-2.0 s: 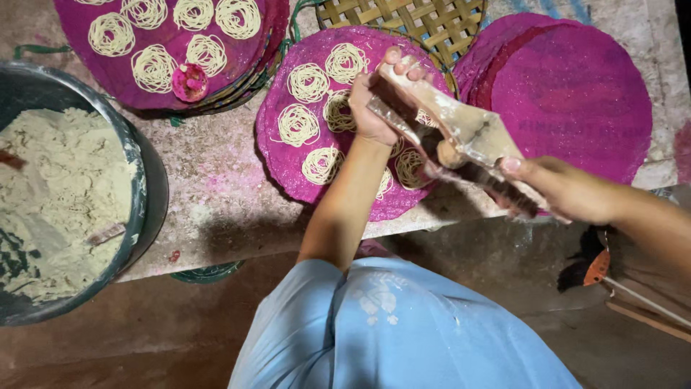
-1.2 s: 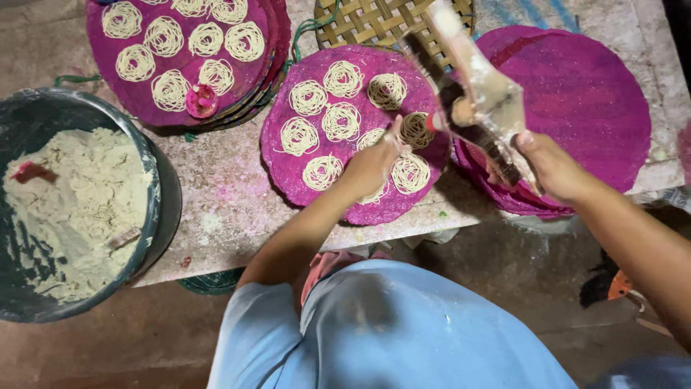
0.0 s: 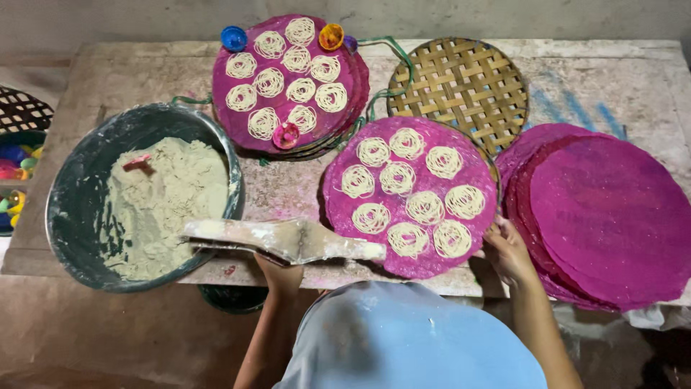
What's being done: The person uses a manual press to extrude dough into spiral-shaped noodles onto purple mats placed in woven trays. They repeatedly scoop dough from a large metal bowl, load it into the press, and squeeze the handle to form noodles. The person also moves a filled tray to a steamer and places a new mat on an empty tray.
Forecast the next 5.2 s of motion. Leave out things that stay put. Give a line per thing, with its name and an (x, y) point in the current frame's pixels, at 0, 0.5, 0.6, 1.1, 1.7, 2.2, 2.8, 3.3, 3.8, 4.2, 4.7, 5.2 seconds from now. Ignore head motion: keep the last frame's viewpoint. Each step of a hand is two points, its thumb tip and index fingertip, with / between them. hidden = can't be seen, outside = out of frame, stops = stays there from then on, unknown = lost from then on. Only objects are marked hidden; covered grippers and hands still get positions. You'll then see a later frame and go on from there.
wooden noodle press: (289, 242) (311, 228) (317, 233) (320, 236) (316, 231) stops
tray with purple mat and noodle spirals: (410, 197) (446, 202) (471, 193) (431, 138) (283, 44) (277, 65) (269, 66) (269, 66) (269, 66) (269, 66) (271, 51) (488, 28)
stack of noodle trays with green cord handles: (289, 86) (289, 86) (289, 86) (289, 86) (289, 86) (289, 86) (289, 86) (289, 86) (232, 117) (218, 115) (209, 101) (457, 172)
left hand: (303, 243)/(284, 228) (315, 239)/(307, 227) (320, 250)/(312, 237) (315, 261)/(301, 252) (191, 45)/(211, 54) (221, 73)/(224, 84) (198, 84)/(190, 74) (212, 116)/(210, 110) (158, 11)/(163, 16) outside/(164, 1) outside outside
right hand: (487, 231)/(486, 212) (520, 257)/(518, 236) (545, 255)/(547, 255) (514, 208)/(514, 195) (370, 64)/(368, 50) (352, 82)/(350, 73) (364, 95)/(365, 78) (396, 97)/(410, 96) (369, 60)/(394, 64) (387, 20)/(386, 31) outside outside

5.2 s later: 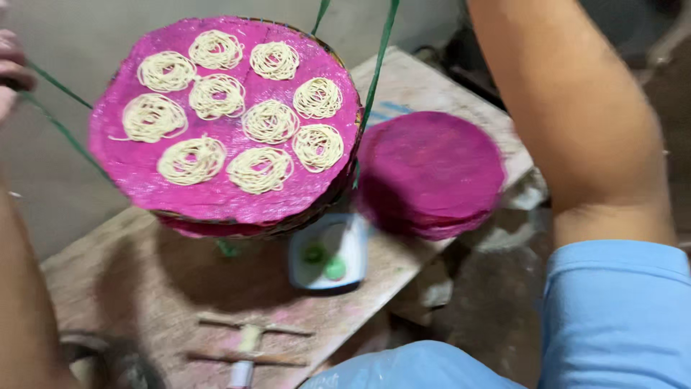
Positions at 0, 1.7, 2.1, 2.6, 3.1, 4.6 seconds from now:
tray with purple mat and noodle spirals: (225, 117) outside (558, 9) (553, 12) (553, 12) hidden
stack of noodle trays with green cord handles: (238, 216) outside outside outside outside hidden
large metal steamer lid: hidden outside outside outside outside (550, 18)
left hand: (27, 3)/(71, 25) outside outside (505, 15)/(497, 1) (521, 138)/(510, 131) (522, 65)/(484, 64)

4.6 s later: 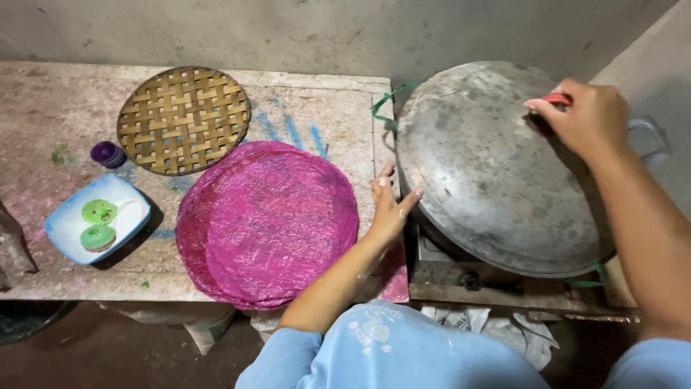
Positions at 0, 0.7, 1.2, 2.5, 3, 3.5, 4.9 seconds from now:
wooden noodle press: (11, 246) (11, 246) (11, 246) (11, 246) (11, 246) (11, 246) (36, 241)
large metal steamer lid: (505, 168) (455, 170) (455, 170) hidden hidden hidden hidden
stack of purple mats: (268, 225) (272, 218) (268, 215) outside stops
small purple cup: (107, 155) (107, 155) (107, 155) (69, 156) (30, 213) (30, 213) hidden
round woven bamboo tray: (184, 120) (184, 120) (184, 120) (184, 120) (184, 120) (178, 109) (116, 208)
left hand: (422, 192)/(393, 162) (220, 237)/(171, 241) (216, 234)/(164, 250) (61, 266)/(12, 290) (68, 265)/(27, 293) (72, 314)/(80, 316) (11, 267)/(2, 245)
right hand: (533, 105)/(560, 103) (334, 227)/(346, 205) (286, 226)/(291, 207) (69, 165)/(68, 127) (116, 150)/(126, 122) (174, 121)/(181, 110) (54, 242)/(52, 225)

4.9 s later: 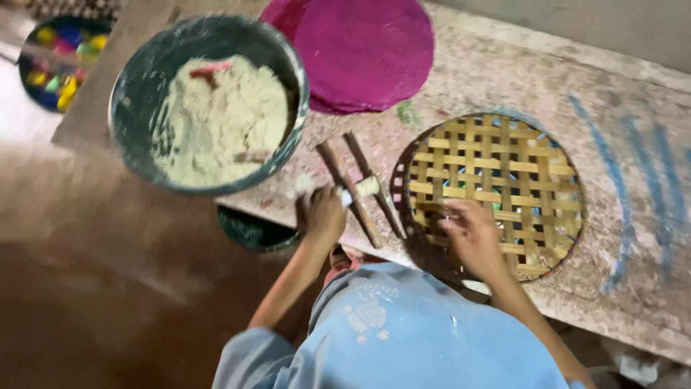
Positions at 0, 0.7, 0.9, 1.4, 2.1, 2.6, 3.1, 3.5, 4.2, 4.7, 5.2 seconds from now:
wooden noodle press: (358, 190) (515, 163) (617, 220) outside outside (651, 254) (490, 210) (461, 196) (472, 173) (474, 169) (467, 162)
round woven bamboo tray: (494, 197) (480, 258) stops
single round purple mat: hidden (364, 37) (366, 37) (366, 40) (465, 174) (480, 183) (489, 179) stops
left hand: (342, 211)/(336, 187) (381, 114)/(389, 84) (371, 79)/(373, 78) (367, 71)/(360, 77) (519, 220)/(518, 208) (549, 202)/(542, 194) (418, 136)/(442, 126) (389, 132)/(404, 131) (398, 116)/(414, 120) (421, 194)/(423, 169) (369, 88)/(400, 95)
right hand: (457, 223)/(459, 205) (472, 235)/(478, 202) (535, 269)/(551, 241) (600, 306)/(623, 287) (613, 310)/(639, 286) (590, 301)/(606, 272) (539, 235)/(509, 271) (501, 216)/(499, 249) (517, 202)/(516, 207) (516, 198)/(504, 209) (508, 179)/(496, 215)

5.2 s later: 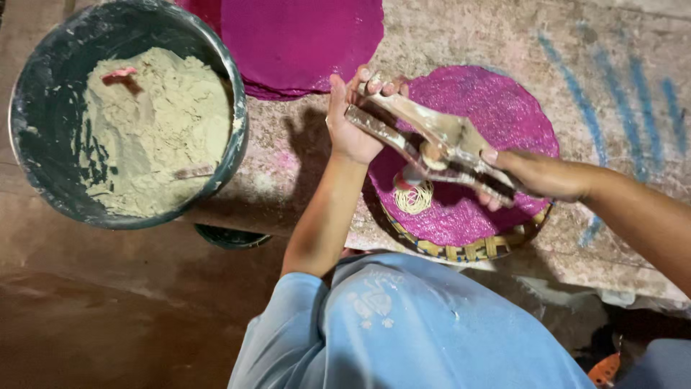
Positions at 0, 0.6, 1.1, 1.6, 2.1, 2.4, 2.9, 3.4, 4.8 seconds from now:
wooden noodle press: (441, 146) (416, 107) (422, 99) (443, 90) (444, 76) (450, 81) (450, 70) (457, 50) (188, 200)
left hand: (319, 73)/(356, 78) (312, 57)/(339, 73) (331, 48)/(365, 53) (390, 128)/(385, 95) (350, 9)/(374, 33) (362, 15)/(379, 38) (360, 11)/(379, 30) (408, 43)/(418, 55) (189, 213)/(206, 201)
right hand: (487, 152)/(478, 189) (459, 122)/(465, 143) (467, 115)/(466, 125) (487, 111)/(478, 126) (485, 89)/(486, 102) (488, 89)/(494, 108) (492, 80)/(497, 98) (498, 70)/(503, 80) (286, 78)/(254, 74)

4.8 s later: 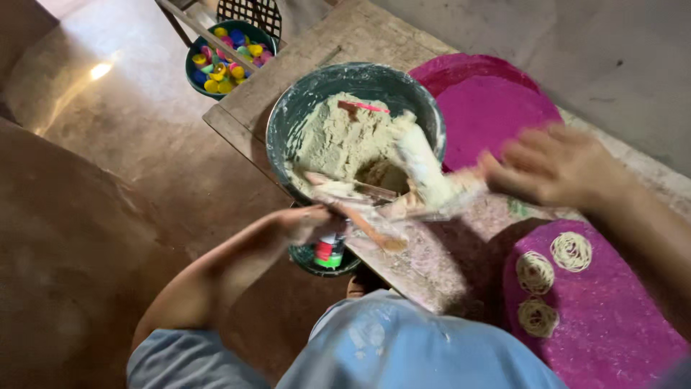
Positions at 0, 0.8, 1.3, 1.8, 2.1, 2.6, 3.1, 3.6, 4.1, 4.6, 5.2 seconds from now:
wooden noodle press: (362, 216) (277, 177) (280, 165) (287, 146) (291, 149) (287, 133) (335, 140) (336, 146) (337, 122) (360, 126) (374, 142)
large dark bowl of dough: (356, 135) (367, 151) (379, 161) (367, 159) stops
flat dough-covered spatula: (374, 192) (374, 192) (371, 224) (354, 156) (346, 170) (364, 182) (364, 127) (379, 145) (405, 145) (397, 155) (402, 158)
left hand: (349, 225)/(363, 224) (296, 194)/(299, 183) (303, 177)/(299, 170) (306, 151)/(300, 145) (309, 156)/(301, 142) (304, 142)/(297, 134) (351, 153)/(341, 112) (346, 167)/(340, 138) (356, 142)/(344, 110) (366, 137)/(358, 101) (375, 164)/(371, 123)
right hand: (499, 177)/(482, 163) (441, 227)/(435, 205) (400, 232)/(408, 228) (379, 173)/(371, 165) (374, 190)/(366, 187) (414, 197)/(403, 186) (416, 139)/(403, 130) (417, 166)/(404, 152) (443, 193)/(434, 171) (411, 183)/(405, 167) (427, 176)/(428, 175)

